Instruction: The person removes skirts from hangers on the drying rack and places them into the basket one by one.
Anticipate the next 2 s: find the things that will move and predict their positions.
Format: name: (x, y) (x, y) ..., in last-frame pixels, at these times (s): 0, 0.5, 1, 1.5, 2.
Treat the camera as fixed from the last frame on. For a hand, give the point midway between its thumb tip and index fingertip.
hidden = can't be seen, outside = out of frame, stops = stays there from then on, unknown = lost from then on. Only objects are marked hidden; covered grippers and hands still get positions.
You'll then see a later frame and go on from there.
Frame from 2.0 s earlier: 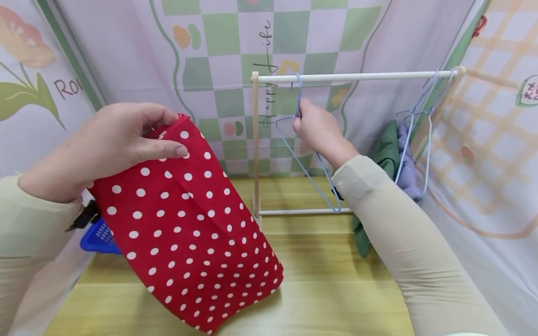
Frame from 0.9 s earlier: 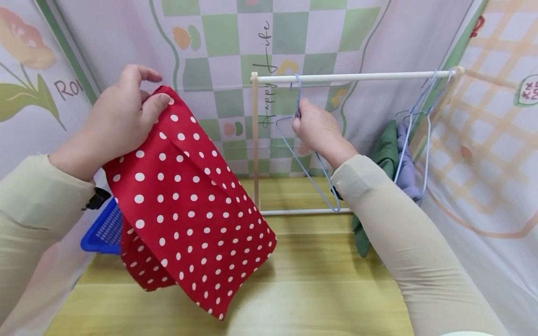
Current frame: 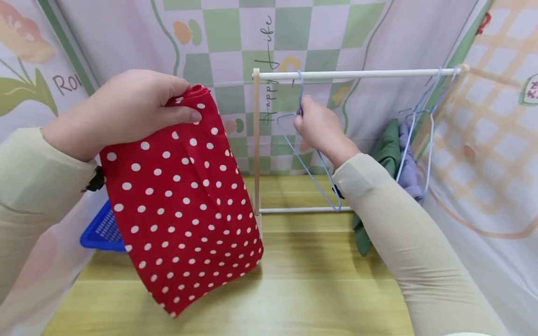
red polka-dot skirt: (185, 201) (185, 159) (187, 154) (175, 145) (206, 135)
left hand: (207, 116) (176, 77) (156, 67) (153, 62) (179, 59)

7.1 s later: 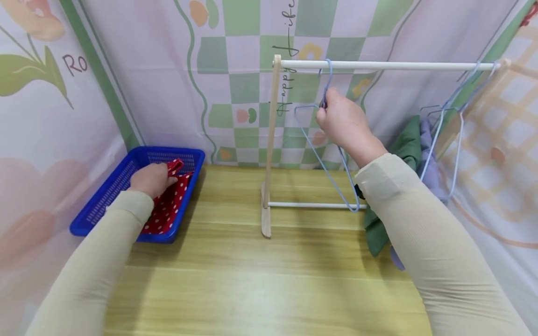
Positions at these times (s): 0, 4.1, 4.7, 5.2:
light blue wire hanger: (328, 152) (314, 152) (309, 152) (307, 152)
left hand: (181, 180) (222, 187) (242, 164) (270, 143)
right hand: (335, 108) (327, 107) (322, 107) (322, 107)

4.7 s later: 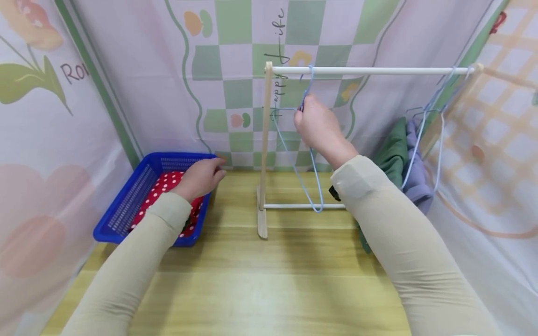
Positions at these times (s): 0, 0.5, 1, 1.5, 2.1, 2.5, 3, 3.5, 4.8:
light blue wire hanger: (300, 153) (299, 153) (299, 153) (298, 154) (295, 153) (290, 153) (285, 153) (285, 153) (290, 144)
left hand: (237, 166) (263, 146) (276, 133) (281, 130) stops
right hand: (312, 110) (312, 110) (311, 111) (310, 111) (305, 111) (299, 110) (295, 109) (290, 112) (371, 99)

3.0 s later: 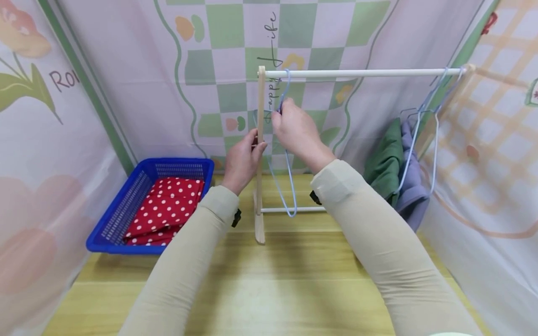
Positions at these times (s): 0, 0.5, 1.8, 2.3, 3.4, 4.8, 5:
light blue wire hanger: (413, 136) (413, 136) (413, 136) (413, 136) (409, 150) (404, 146) (403, 146)
green skirt: (382, 168) (382, 168) (382, 168) (382, 168) (379, 187) (375, 183) (374, 183)
right hand: (288, 112) (283, 116) (365, 101) (412, 107) (430, 127) (415, 129) (414, 128)

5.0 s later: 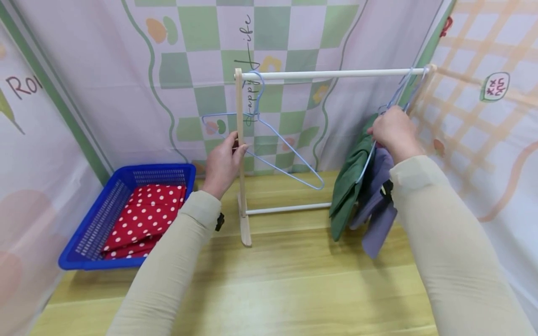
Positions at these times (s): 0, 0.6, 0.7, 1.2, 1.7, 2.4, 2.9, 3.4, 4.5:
light blue wire hanger: (375, 143) (378, 145) (379, 145) (378, 144) (380, 144) (376, 145) (374, 146) (369, 147) (353, 149)
green skirt: (351, 179) (354, 180) (355, 180) (355, 181) (357, 183) (354, 185) (353, 187) (348, 189) (338, 192)
right hand: (386, 125) (395, 119) (395, 118) (399, 110) (398, 108) (393, 110) (388, 111) (383, 112) (368, 112)

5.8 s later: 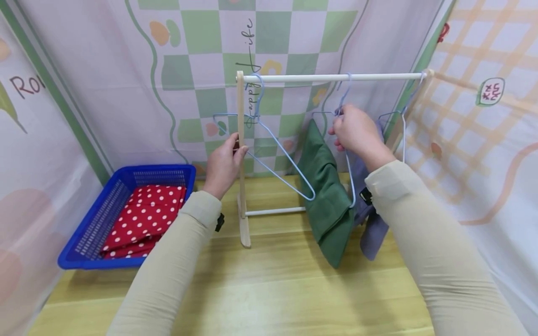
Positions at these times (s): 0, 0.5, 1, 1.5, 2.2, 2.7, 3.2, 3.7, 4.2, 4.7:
light blue wire hanger: (336, 151) (332, 151) (327, 151) (323, 152) (313, 153) (305, 153) (300, 153) stops
green skirt: (326, 195) (324, 196) (322, 198) (316, 200) (308, 201) (299, 199) (296, 198) stops
left hand: (258, 141) (258, 142) (258, 142) (258, 141) (258, 142) (258, 141) (258, 141) (257, 141) (254, 143) (261, 173)
right hand: (348, 116) (343, 117) (337, 116) (331, 117) (320, 119) (312, 118) (306, 118) stops

